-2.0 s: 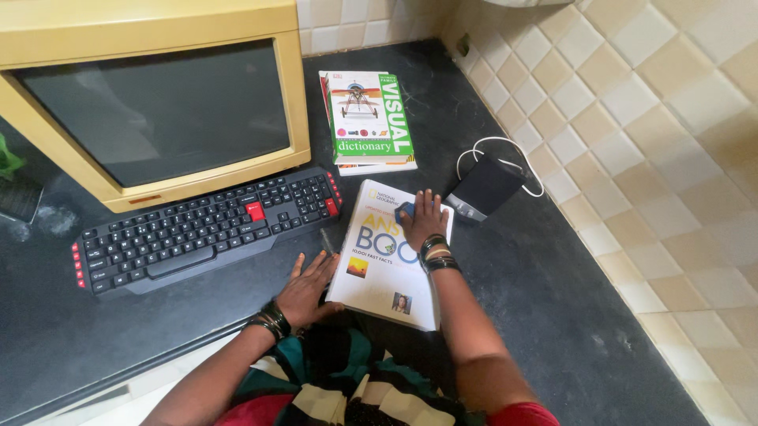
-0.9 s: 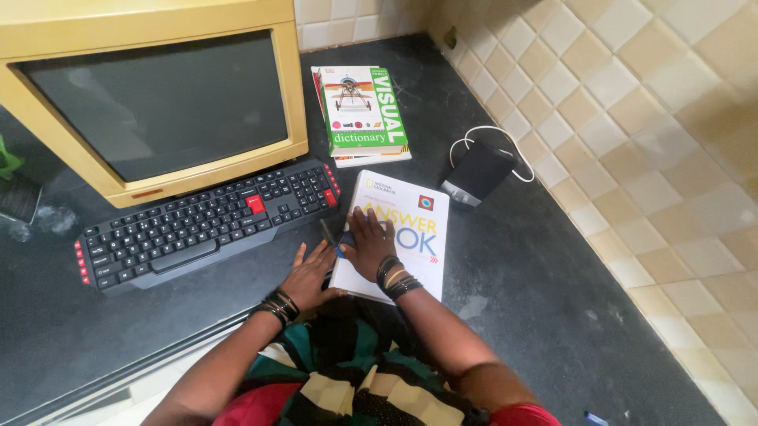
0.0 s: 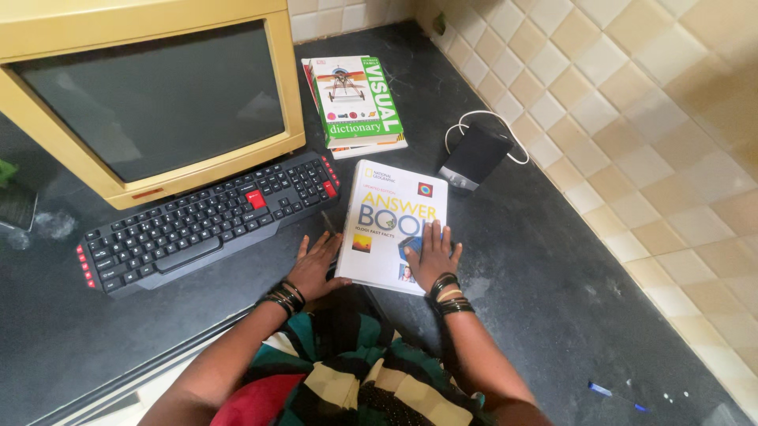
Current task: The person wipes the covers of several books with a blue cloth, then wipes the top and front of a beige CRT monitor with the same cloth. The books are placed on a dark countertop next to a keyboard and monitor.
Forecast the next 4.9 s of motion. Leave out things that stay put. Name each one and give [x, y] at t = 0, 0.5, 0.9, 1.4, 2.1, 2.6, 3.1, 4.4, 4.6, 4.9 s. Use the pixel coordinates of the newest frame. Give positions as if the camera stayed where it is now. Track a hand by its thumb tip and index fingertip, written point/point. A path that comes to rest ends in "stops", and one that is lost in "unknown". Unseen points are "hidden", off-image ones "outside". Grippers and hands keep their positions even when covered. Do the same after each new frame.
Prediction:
blue cloth: [415, 248] [406, 254] [359, 259] [354, 276] [416, 285] [416, 282] [402, 261] [385, 183] [403, 190] [413, 200]
right hand: [406, 250]/[429, 225] [398, 258]/[418, 229] [352, 267]/[363, 228] [348, 289]/[354, 247] [406, 294]/[421, 257] [410, 288]/[430, 256] [393, 265]/[410, 232] [377, 184]/[397, 160] [395, 185]/[418, 166] [405, 195]/[428, 175]

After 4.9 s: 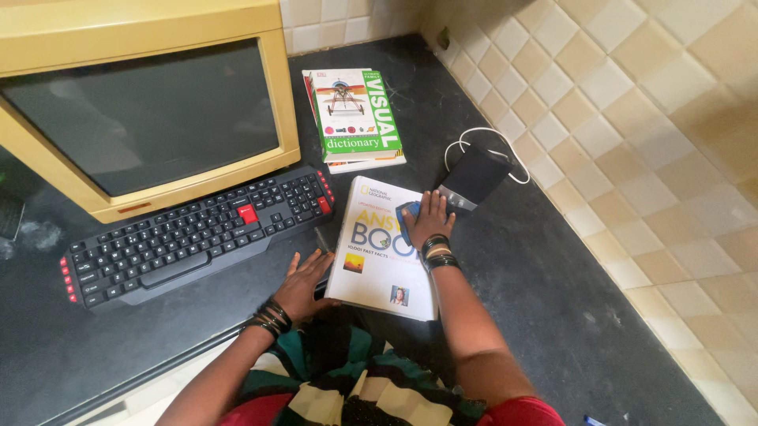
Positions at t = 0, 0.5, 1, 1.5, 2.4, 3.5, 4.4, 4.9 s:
blue cloth: [412, 217] [416, 234] [415, 264] [408, 284] [373, 276] [363, 206] [407, 216] [413, 220]
right hand: [404, 212]/[429, 192] [410, 229]/[437, 208] [407, 265]/[431, 238] [402, 286]/[423, 257] [365, 283]/[376, 245] [355, 207]/[372, 179] [400, 212]/[428, 193] [406, 218]/[435, 200]

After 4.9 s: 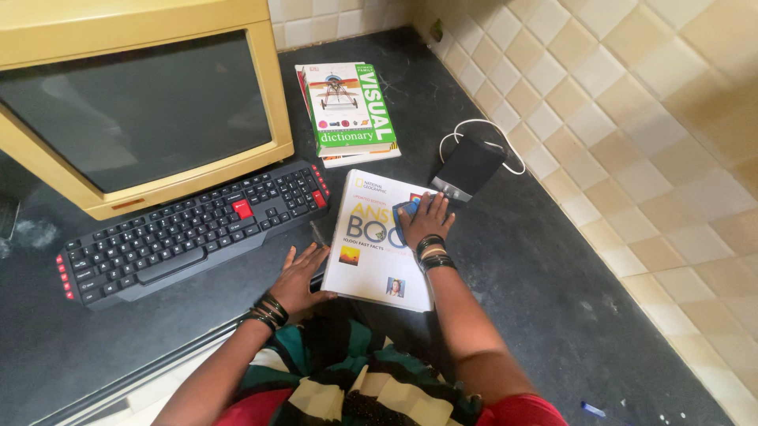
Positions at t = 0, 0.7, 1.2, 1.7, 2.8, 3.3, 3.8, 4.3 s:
white National Geographic Answer Book: [383, 238] [383, 238] [383, 238] [383, 238] [382, 238] [388, 231] [392, 229] [411, 226]
blue cloth: [407, 213] [414, 252] [401, 283] [338, 285] [401, 293] [407, 294] [407, 295] [410, 315]
left hand: [334, 298]/[327, 247] [333, 299]/[326, 248] [334, 298]/[326, 248] [320, 291]/[326, 249] [339, 301]/[325, 251] [343, 279]/[342, 255] [375, 279]/[358, 243] [410, 304]/[400, 246]
right hand: [401, 211]/[429, 193] [405, 251]/[430, 226] [393, 287]/[413, 252] [324, 301]/[336, 253] [389, 311]/[410, 268] [393, 309]/[418, 265] [386, 305]/[415, 263] [386, 298]/[395, 280]

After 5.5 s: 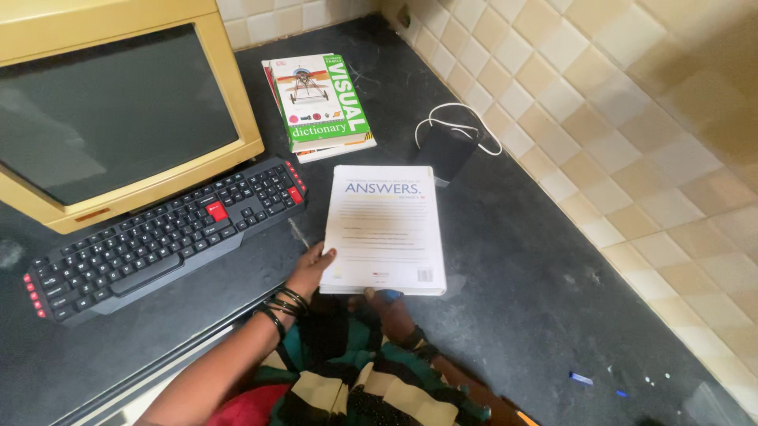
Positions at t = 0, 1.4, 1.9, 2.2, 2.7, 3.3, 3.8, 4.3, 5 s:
white National Geographic Answer Book: [384, 230] [362, 217] stops
blue cloth: [388, 295] [381, 275] [386, 222] [376, 194] [355, 179] [324, 211] [333, 257] [382, 269] [386, 264]
left hand: [336, 249]/[340, 243] [329, 278]/[313, 232] [326, 279]/[314, 234] [325, 278]/[314, 233] [323, 278]/[309, 231] [322, 279]/[309, 233] [322, 280]/[310, 234] [303, 288]/[317, 249] [313, 283]/[319, 251]
right hand: [367, 290]/[359, 287] [368, 288]/[394, 248] [373, 228]/[394, 199] [363, 200]/[382, 172] [342, 184]/[361, 156] [314, 221]/[325, 187] [322, 272]/[330, 231] [371, 273]/[393, 242] [377, 268]/[400, 239]

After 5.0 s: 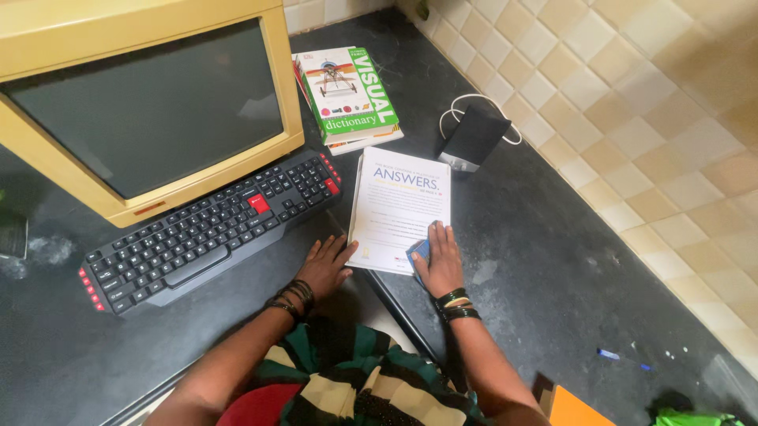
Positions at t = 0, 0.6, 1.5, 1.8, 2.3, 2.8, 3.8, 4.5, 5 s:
blue cloth: [422, 252] [419, 242] [369, 176] [375, 163] [406, 164] [417, 186] [408, 170] [366, 173] [359, 229]
right hand: [413, 256]/[434, 227] [413, 245]/[432, 217] [359, 185]/[369, 155] [366, 167]/[378, 141] [396, 166]/[415, 143] [409, 189]/[427, 163] [398, 172]/[413, 147] [358, 182]/[361, 152] [352, 244]/[351, 207]

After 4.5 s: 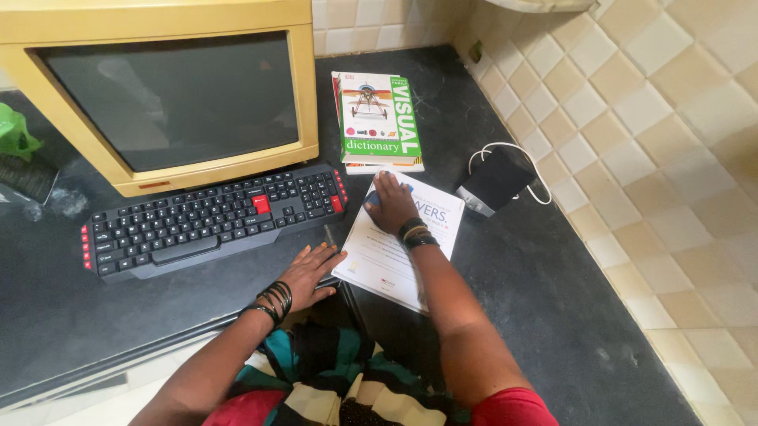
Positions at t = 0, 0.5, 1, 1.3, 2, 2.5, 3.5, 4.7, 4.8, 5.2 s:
blue cloth: [378, 199] [355, 253] [379, 291] [402, 294] [420, 273] [422, 235] [387, 192] [352, 288] [359, 293] [397, 299]
right hand: [368, 206]/[378, 177] [344, 267]/[353, 229] [368, 307]/[383, 265] [393, 308]/[412, 270] [409, 278]/[434, 250] [411, 239]/[437, 214] [376, 198]/[395, 174] [343, 307]/[353, 259] [351, 311]/[362, 264] [387, 313]/[403, 274]

